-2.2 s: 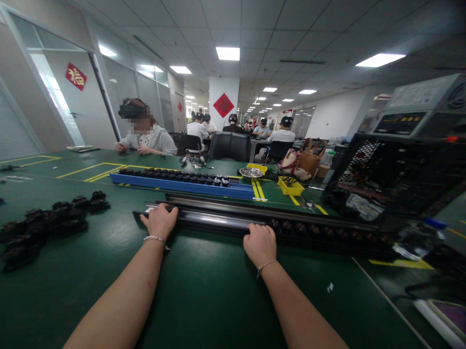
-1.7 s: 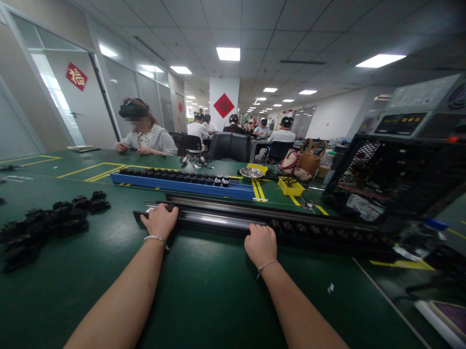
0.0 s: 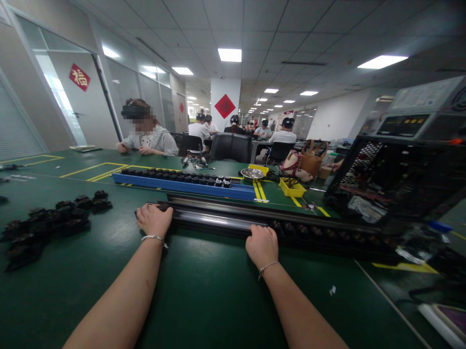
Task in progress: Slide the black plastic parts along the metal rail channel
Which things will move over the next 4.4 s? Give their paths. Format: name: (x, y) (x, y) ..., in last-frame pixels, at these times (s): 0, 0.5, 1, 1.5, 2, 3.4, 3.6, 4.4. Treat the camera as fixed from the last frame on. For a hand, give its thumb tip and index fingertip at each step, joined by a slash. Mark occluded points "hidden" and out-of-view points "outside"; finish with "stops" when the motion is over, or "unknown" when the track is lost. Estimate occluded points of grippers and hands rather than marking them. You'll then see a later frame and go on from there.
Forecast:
black plastic socket module: (163, 207) (161, 207) (157, 206) (154, 206) (152, 206) (141, 205) hidden hidden
left hand: (169, 208)/(159, 206) (168, 207)/(156, 206) (164, 206)/(152, 206) (160, 205)/(149, 206) (160, 205)/(148, 206) (150, 203)/(138, 203) unknown

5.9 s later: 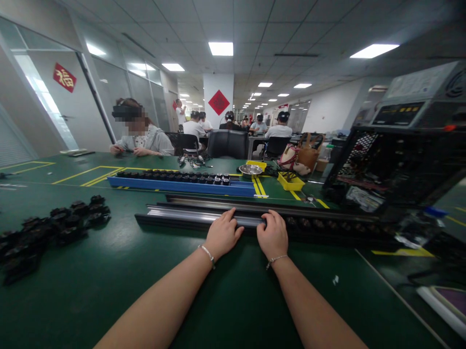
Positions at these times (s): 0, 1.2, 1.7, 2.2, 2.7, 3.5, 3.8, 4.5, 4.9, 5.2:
black plastic socket module: (265, 222) (260, 221) (256, 220) (253, 219) (249, 220) (249, 220) (248, 220) (244, 219) stops
left hand: (243, 228)/(236, 226) (246, 239)/(249, 223) (248, 246)/(256, 227) (248, 246)/(254, 227) (247, 244)/(252, 228) (247, 245)/(255, 224) (247, 246)/(255, 224) (247, 243)/(250, 223) stops
right hand: (265, 224)/(261, 217) (261, 219)/(257, 215) (258, 218)/(253, 216) (253, 220)/(249, 215) (249, 223)/(248, 214) (255, 220)/(254, 217) (255, 220)/(252, 219) (252, 222)/(248, 219) (257, 228)/(250, 217) (253, 236)/(247, 216)

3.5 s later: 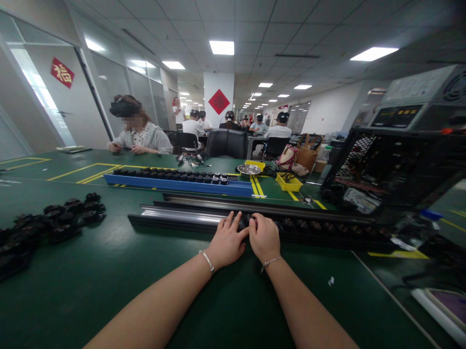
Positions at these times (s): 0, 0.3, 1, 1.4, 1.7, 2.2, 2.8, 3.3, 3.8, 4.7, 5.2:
black plastic socket module: (245, 220) (245, 220) (241, 219) (240, 219) (239, 219) (236, 218) (228, 217) (225, 216) (217, 215) (207, 215) (202, 214)
left hand: (243, 246)/(252, 225) (244, 246)/(252, 224) (244, 243)/(247, 223) (244, 243)/(246, 224) (243, 242)/(244, 223) (240, 240)/(243, 221) (235, 246)/(233, 219) (230, 248)/(230, 220) (225, 245)/(222, 219) (215, 241)/(212, 218) (215, 237)/(209, 215)
right hand: (252, 220)/(251, 217) (251, 220)/(249, 219) (249, 222)/(245, 219) (254, 228)/(247, 217) (249, 236)/(244, 216) (250, 237)/(245, 216) (251, 237)/(245, 215) (250, 237)/(245, 215) (251, 237)/(245, 215) (250, 238)/(244, 217) (244, 236)/(241, 219)

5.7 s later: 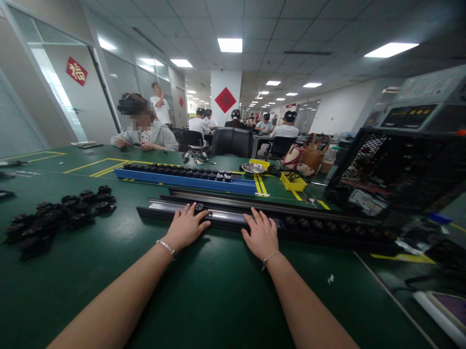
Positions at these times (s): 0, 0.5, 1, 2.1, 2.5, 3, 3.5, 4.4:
black plastic socket module: (199, 207) (195, 207) (190, 206) (179, 204) (178, 204) (175, 203) (171, 203) (160, 202)
long black metal rail channel: (246, 220) (246, 220) (246, 220) (250, 221) (253, 221) stops
left hand: (209, 223)/(208, 211) (204, 216)/(205, 210) (198, 213)/(198, 210) (187, 209)/(188, 207) (185, 208)/(184, 207) (181, 207)/(180, 207) (176, 207)/(178, 206) (165, 203)/(168, 203)
right hand: (244, 229)/(244, 216) (244, 229)/(244, 216) (243, 228)/(244, 220) (249, 227)/(249, 226) (251, 228)/(251, 227) (254, 228)/(255, 228) (249, 227)/(251, 227) (249, 227)/(252, 228)

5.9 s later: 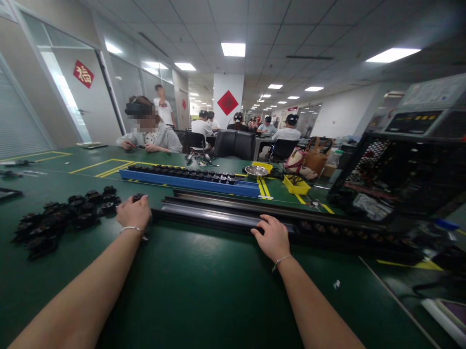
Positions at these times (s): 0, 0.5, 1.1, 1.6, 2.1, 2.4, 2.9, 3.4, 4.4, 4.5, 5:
black plastic socket module: (138, 199) (54, 207) hidden hidden hidden hidden hidden hidden hidden hidden hidden
black plastic socket module: hidden hidden hidden (288, 223) (286, 223) (285, 223) (282, 222) (281, 223) (277, 223) (276, 222) (269, 222)
left hand: (141, 195)/(134, 198) (77, 198)/(68, 203) (198, 189)/(195, 180) (251, 227)/(249, 216) (249, 228)/(251, 218) (250, 228)/(251, 219) (250, 228)/(251, 219) (250, 228)/(251, 219) (249, 228)/(251, 219) (250, 229)/(251, 219) (250, 229)/(248, 224)
right hand: (254, 229)/(256, 230) (254, 229)/(256, 230) (254, 229)/(256, 229) (283, 225)/(285, 219) (283, 225)/(282, 220) (281, 226)/(280, 220) (279, 225)/(277, 219) (279, 225)/(276, 220) (278, 227)/(269, 221) (277, 227)/(267, 221) (270, 227)/(259, 222)

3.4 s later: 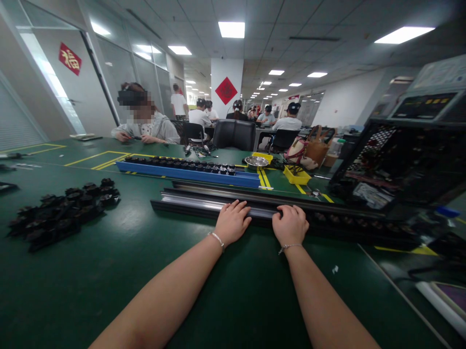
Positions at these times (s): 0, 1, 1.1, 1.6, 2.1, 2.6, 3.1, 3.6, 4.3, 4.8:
black plastic socket module: (282, 212) (278, 212) (277, 212) (270, 212) (272, 211) (265, 211) (259, 209) (256, 209) (253, 209) (251, 207)
left hand: (251, 218)/(252, 209) (250, 218)/(251, 208) (251, 218)/(251, 209) (251, 218)/(249, 214) (251, 219)/(250, 210) (251, 219)/(250, 209) (252, 227)/(256, 215) (253, 231)/(262, 214) (253, 230)/(261, 214) (253, 229)/(258, 211)
right hand: (280, 215)/(277, 210) (279, 216)/(270, 210) (278, 216)/(268, 211) (271, 217)/(260, 212) (279, 215)/(275, 208) (272, 215)/(268, 208) (270, 214)/(262, 206) (270, 217)/(260, 206) (267, 220)/(258, 206) (264, 221)/(254, 206)

